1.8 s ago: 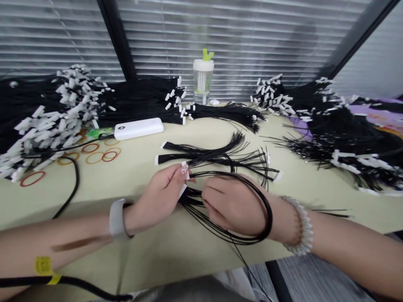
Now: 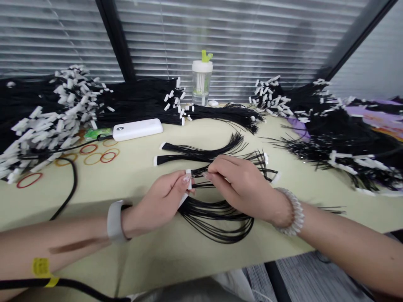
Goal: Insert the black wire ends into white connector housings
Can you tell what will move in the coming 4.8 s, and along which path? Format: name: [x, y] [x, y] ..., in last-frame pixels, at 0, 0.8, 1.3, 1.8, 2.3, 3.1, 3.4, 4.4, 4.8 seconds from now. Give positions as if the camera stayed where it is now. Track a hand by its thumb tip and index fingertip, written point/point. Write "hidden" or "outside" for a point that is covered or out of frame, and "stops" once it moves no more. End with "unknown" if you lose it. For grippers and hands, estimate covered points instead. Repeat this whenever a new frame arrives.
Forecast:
black wire harness with white connectors: [215, 210] [215, 213] [216, 191] [218, 205] [219, 209] [215, 199] [216, 202] [213, 210] [213, 211]
left hand: [190, 177]/[191, 192] [194, 181]/[193, 197] [179, 162]/[185, 175] [182, 167]/[187, 178] [185, 167]/[188, 180] [186, 168]/[190, 183] [185, 169]/[190, 186] [187, 169]/[188, 190] [188, 171]/[188, 192]
right hand: [212, 177]/[211, 179] [207, 178]/[207, 184] [227, 172]/[253, 172] [200, 196]/[210, 211] [201, 197]/[209, 205] [260, 121]/[255, 112] [242, 138]/[234, 125] [218, 178]/[215, 179] [219, 177]/[217, 180]

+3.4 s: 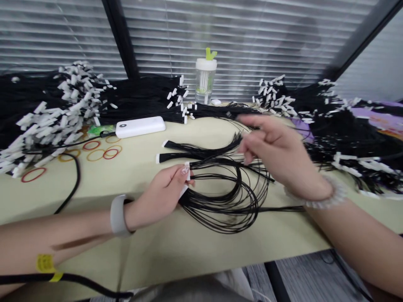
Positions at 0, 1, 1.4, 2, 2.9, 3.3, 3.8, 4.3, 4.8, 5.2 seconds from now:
black wire harness with white connectors: [219, 200] [216, 209] [216, 210] [215, 216] [216, 217] [215, 215] [215, 215] [214, 215] [216, 218] [225, 211]
left hand: [188, 167]/[192, 184] [191, 167]/[191, 189] [191, 169]/[190, 191] [195, 173]/[191, 195] [196, 174]/[193, 195] [195, 171]/[190, 194] [195, 170]/[190, 194] [195, 171]/[191, 194] [195, 173]/[190, 196] [190, 166]/[191, 185]
right hand: [247, 137]/[238, 124] [222, 177]/[218, 178] [222, 176]/[220, 179] [215, 189]/[216, 189] [216, 190]/[218, 191] [214, 190]/[219, 192] [215, 188]/[220, 191] [216, 187]/[222, 191] [210, 191]/[216, 193] [220, 182]/[241, 176]

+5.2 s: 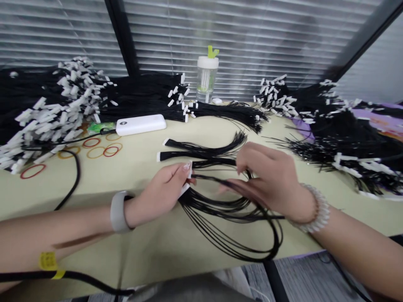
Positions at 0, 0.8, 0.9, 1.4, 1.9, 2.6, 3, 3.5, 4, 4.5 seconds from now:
black wire harness with white connectors: [227, 210] [222, 209] [222, 209] [223, 211] [221, 199] [217, 205] [217, 206] [218, 208] [217, 204] [217, 184]
left hand: [191, 164]/[192, 184] [188, 164]/[191, 177] [190, 165]/[192, 178] [193, 166]/[192, 181] [191, 166]/[192, 182] [194, 170]/[192, 188] [195, 171]/[193, 188] [198, 175]/[194, 191] [194, 167]/[193, 186] [178, 155]/[184, 168]
right hand: [221, 181]/[243, 175] [205, 198]/[204, 203] [204, 198]/[203, 203] [207, 200]/[210, 205] [275, 117]/[265, 111] [215, 174]/[218, 179] [214, 175]/[216, 180] [214, 174]/[213, 179] [215, 174]/[222, 169] [233, 161]/[261, 166]

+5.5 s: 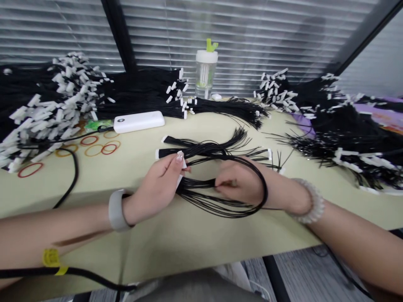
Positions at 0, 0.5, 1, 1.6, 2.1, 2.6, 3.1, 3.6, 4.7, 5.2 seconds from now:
black wire harness with white connectors: [219, 187] [214, 191] [215, 203] [214, 204] [214, 210] stops
left hand: [183, 156]/[185, 174] [186, 159]/[187, 176] [189, 160]/[188, 182] [191, 162]/[190, 185] [192, 163]/[189, 187] [195, 166]/[190, 189] [198, 168]/[192, 190] [196, 168]/[191, 190] [196, 166]/[190, 190] [195, 164]/[188, 187]
right hand: [220, 184]/[223, 191] [264, 113]/[257, 106] [222, 167]/[220, 170] [225, 173]/[222, 176] [215, 178]/[217, 179] [210, 179]/[212, 181] [210, 180]/[210, 182] [209, 180]/[211, 182] [207, 183]/[211, 184] [208, 186]/[211, 185]

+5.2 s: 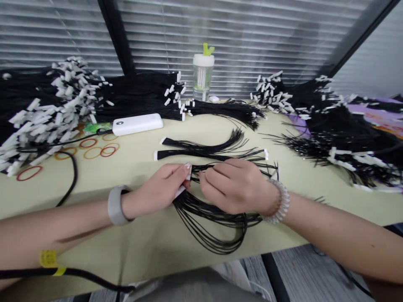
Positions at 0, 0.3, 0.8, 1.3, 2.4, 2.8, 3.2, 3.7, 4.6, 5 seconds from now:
black wire harness with white connectors: [212, 211] [212, 213] [212, 211] [213, 215] [218, 204] [215, 186] [216, 197] [217, 187] [214, 197] [214, 199]
left hand: [192, 164]/[185, 187] [193, 164]/[186, 187] [192, 164]/[187, 187] [193, 166]/[188, 189] [189, 162]/[187, 184] [179, 153]/[183, 172] [184, 156]/[186, 174] [185, 158]/[187, 177] [190, 164]/[189, 183] [191, 167]/[190, 184]
right hand: [205, 185]/[208, 185] [204, 187]/[206, 185] [204, 184]/[208, 183] [207, 182]/[211, 184] [209, 176]/[218, 168] [224, 191]/[244, 193] [201, 193]/[203, 202] unknown

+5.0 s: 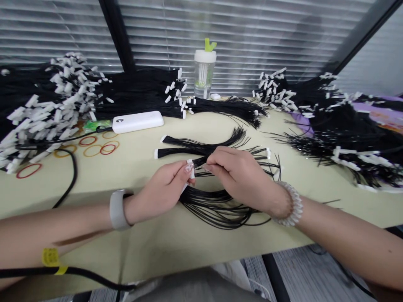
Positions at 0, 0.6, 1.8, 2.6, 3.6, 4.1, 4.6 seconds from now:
black wire harness with white connectors: [215, 199] [217, 204] [215, 181] [218, 196] [222, 198] [215, 188] [216, 187]
left hand: [192, 166]/[191, 183] [195, 169]/[193, 187] [180, 152]/[185, 168] [185, 156]/[188, 172] [189, 159]/[191, 176] stops
right hand: [210, 165]/[210, 171] [210, 172]/[206, 177] [218, 188]/[239, 191] [197, 192]/[197, 195] [210, 193]/[211, 199] [268, 111]/[263, 108] [286, 102]/[289, 85]

